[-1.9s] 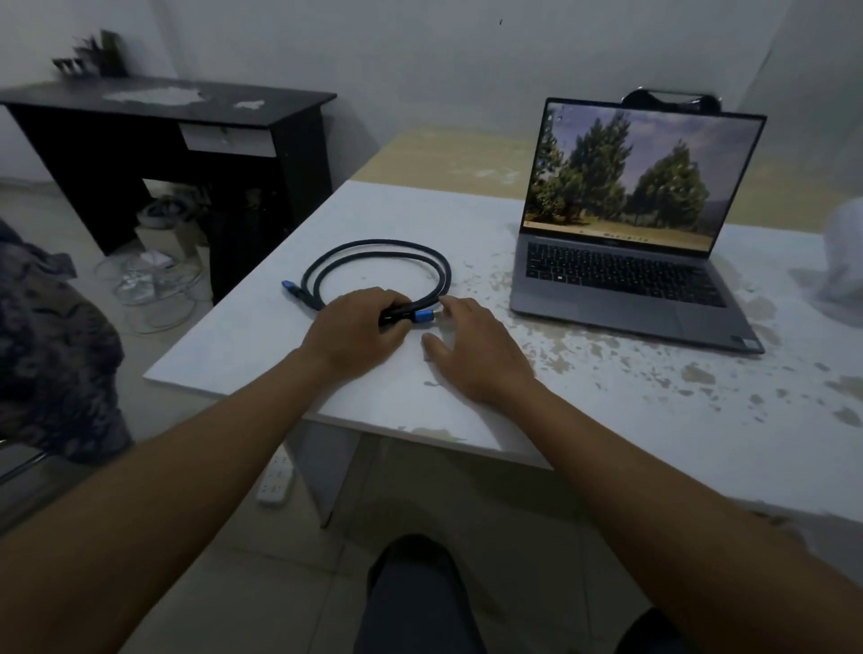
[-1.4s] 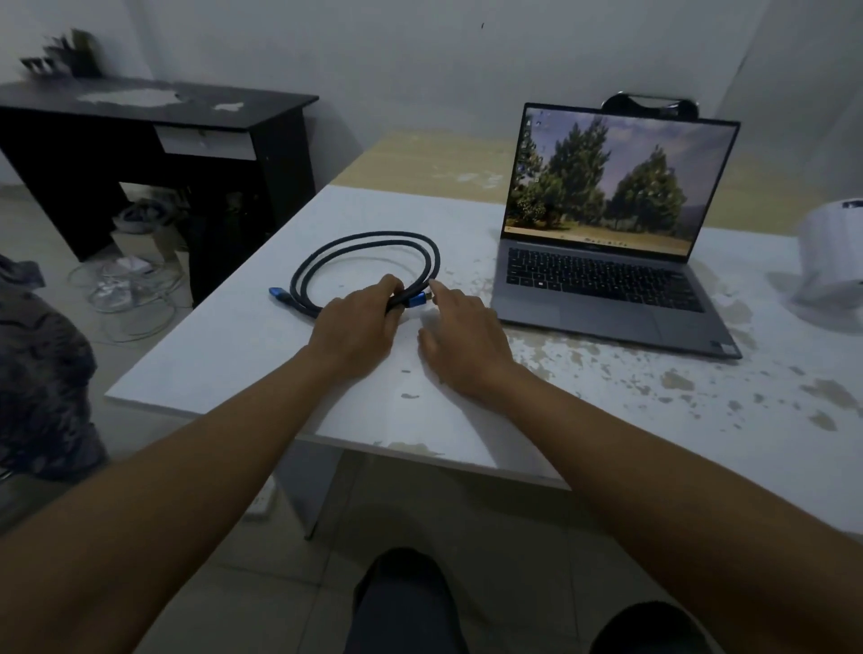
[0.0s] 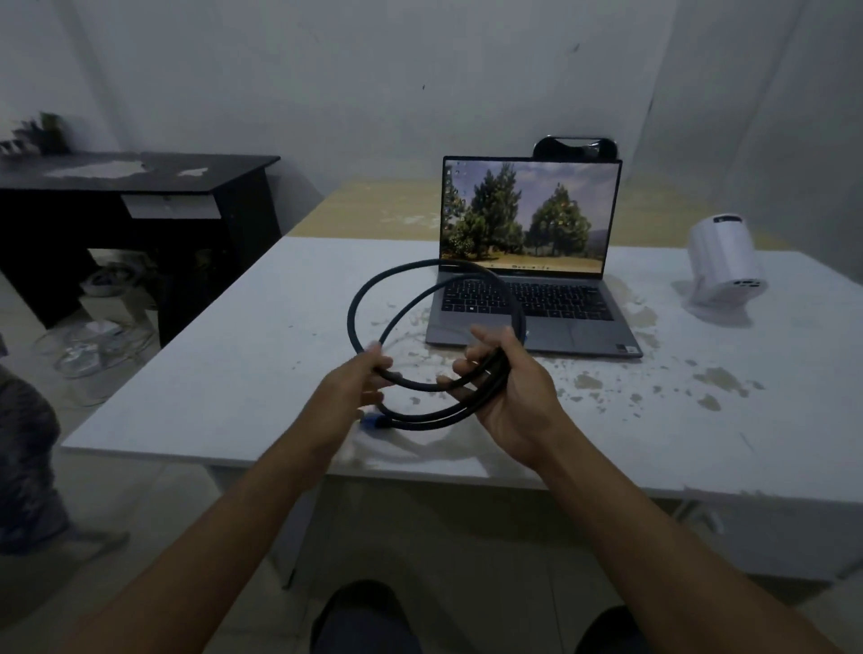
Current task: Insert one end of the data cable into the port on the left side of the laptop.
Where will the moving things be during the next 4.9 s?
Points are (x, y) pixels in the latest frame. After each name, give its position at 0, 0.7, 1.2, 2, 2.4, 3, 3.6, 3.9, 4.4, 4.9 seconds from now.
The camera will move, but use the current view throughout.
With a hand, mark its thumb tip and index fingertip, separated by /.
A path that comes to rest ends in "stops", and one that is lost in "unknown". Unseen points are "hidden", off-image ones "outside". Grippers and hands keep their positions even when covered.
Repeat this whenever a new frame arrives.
black data cable with blue plugs: (436, 344) (438, 387) (435, 387) (369, 316) (348, 237) (350, 224) (356, 231) (361, 242) (356, 244) (352, 246)
left hand: (373, 345)/(397, 364) (369, 367)/(387, 367) (356, 384)/(374, 390) (290, 321)/(304, 318) (284, 276)/(289, 271) (301, 248)/(297, 234) (307, 256)/(301, 242) (357, 271)/(347, 240) (395, 281)/(401, 279) (398, 275)/(407, 281)
right hand: (496, 328)/(460, 331) (511, 369)/(492, 386) (523, 334)/(494, 352) (438, 245)/(407, 266) (388, 177)/(370, 197) (392, 208)/(409, 224) (354, 281)/(359, 279) (350, 307)/(361, 290) (342, 305)/(355, 289) (385, 292)/(380, 289)

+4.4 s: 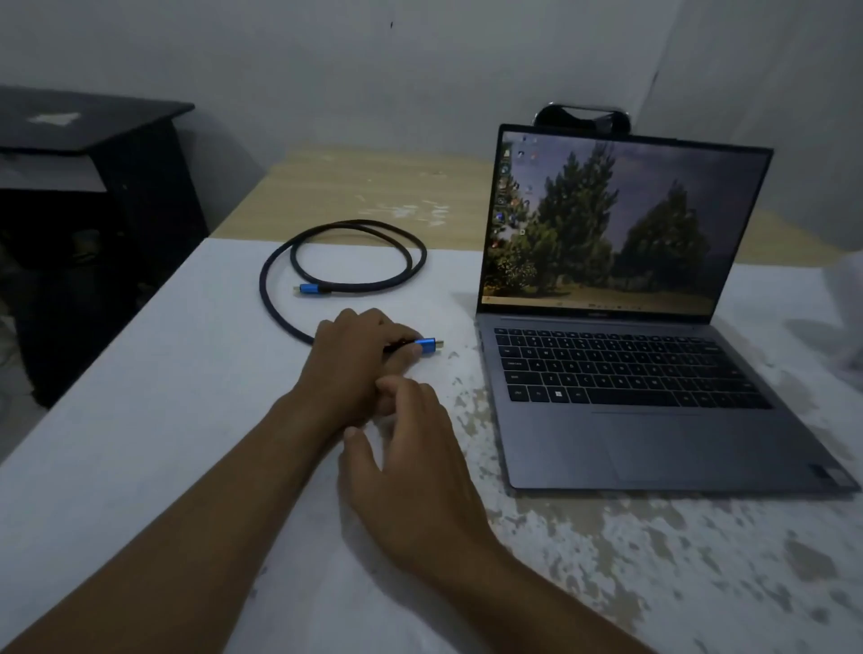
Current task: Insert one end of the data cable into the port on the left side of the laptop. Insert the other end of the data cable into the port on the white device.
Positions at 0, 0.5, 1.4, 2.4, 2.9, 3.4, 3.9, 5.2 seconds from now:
left hand: (416, 339)/(421, 329) (425, 332)/(436, 337) (444, 339)/(454, 319) (460, 344)/(474, 334) (460, 344)/(475, 325) (464, 343)/(477, 325) (466, 345)/(479, 326) (316, 286)/(319, 263)
right hand: (346, 426)/(364, 381) (440, 406)/(426, 395) (495, 419)/(501, 389) (491, 431)/(497, 386) (485, 432)/(499, 390) (490, 440)/(500, 392) (492, 441)/(497, 391) (424, 286)/(416, 285)

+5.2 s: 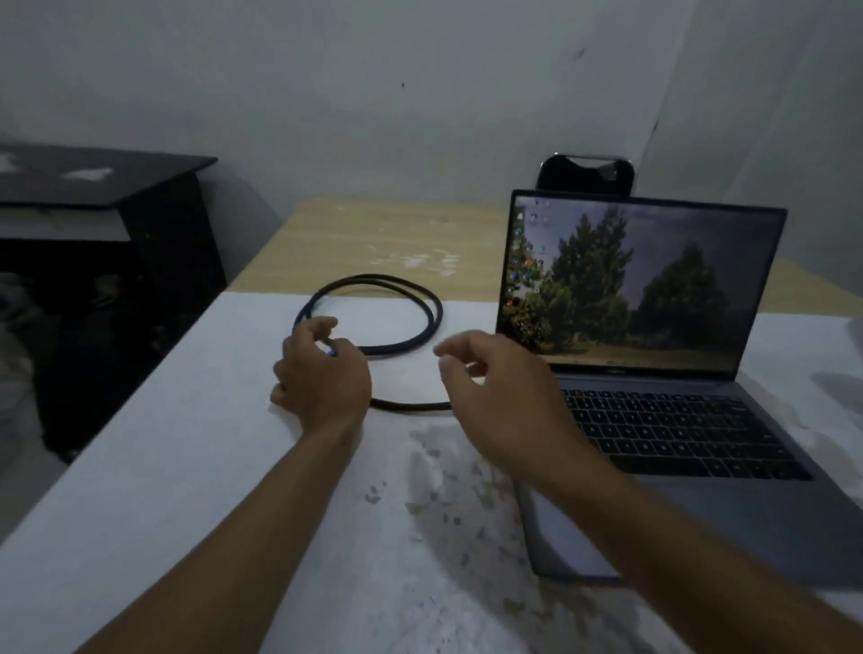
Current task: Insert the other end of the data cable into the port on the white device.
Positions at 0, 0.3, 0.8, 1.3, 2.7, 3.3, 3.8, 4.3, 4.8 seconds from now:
black data cable with blue plugs: (371, 330) (369, 332) (355, 300) (354, 268) hidden (587, 262) outside outside outside
left hand: (330, 345)/(333, 323) (287, 357)/(257, 329) (316, 348)/(278, 325) (352, 350)/(316, 322) unknown
right hand: (441, 355)/(431, 351) (421, 319)/(439, 324) (417, 218)/(416, 207) (436, 36)/(420, 45) unknown

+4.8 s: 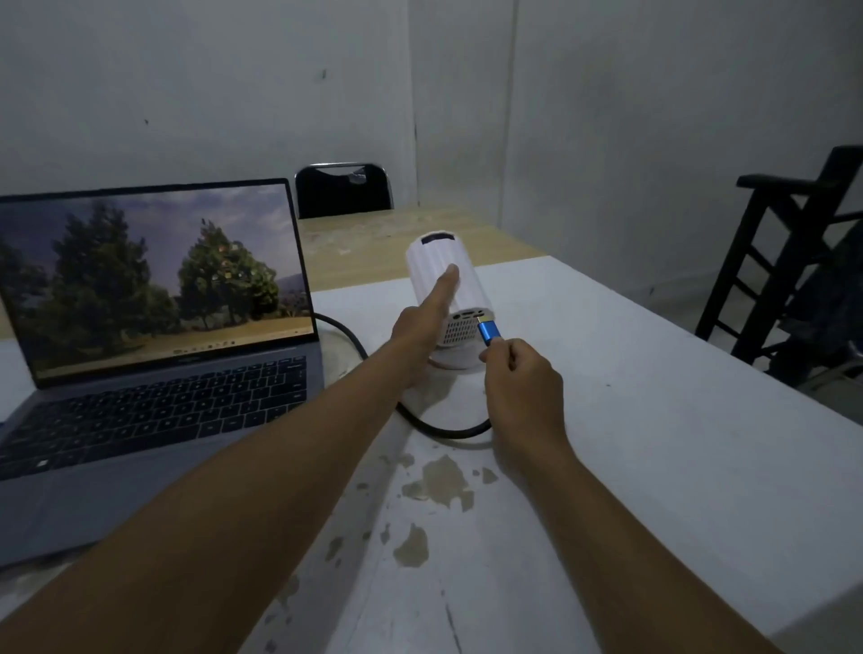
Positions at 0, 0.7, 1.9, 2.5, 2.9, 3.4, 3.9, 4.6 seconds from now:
left hand: (460, 261)/(450, 309) (457, 259)/(458, 312) (442, 258)/(462, 307) (453, 259)/(466, 311) (453, 266)/(465, 319) (453, 266)/(465, 317) (462, 271)/(470, 320) (460, 273)/(461, 317)
right hand: (504, 339)/(485, 366) (494, 334)/(480, 359) (493, 329)/(478, 363) (479, 332)/(467, 344) (484, 332)/(468, 351) (481, 333)/(467, 351) (484, 332)/(464, 360) (490, 327)/(475, 343)

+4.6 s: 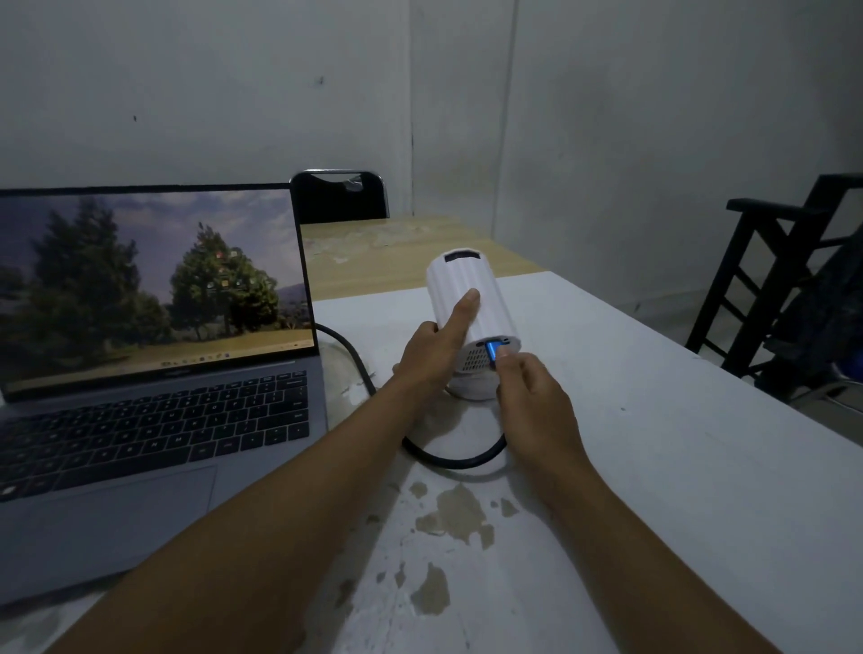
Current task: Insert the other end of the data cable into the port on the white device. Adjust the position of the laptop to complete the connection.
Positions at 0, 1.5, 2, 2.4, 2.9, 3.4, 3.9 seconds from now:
open gray laptop: (158, 376) (158, 376) (158, 376) (139, 379) (135, 384) (156, 384) (158, 384)
white cylindrical projector: (472, 310) (465, 294) stops
left hand: (475, 289)/(469, 333) (439, 291)/(400, 292) outside outside outside outside outside
right hand: (508, 347)/(489, 362) (480, 365)/(516, 347) (363, 425)/(361, 428) (253, 448)/(323, 405) (262, 459)/(325, 404) (242, 469)/(314, 404) (223, 478)/(294, 421)

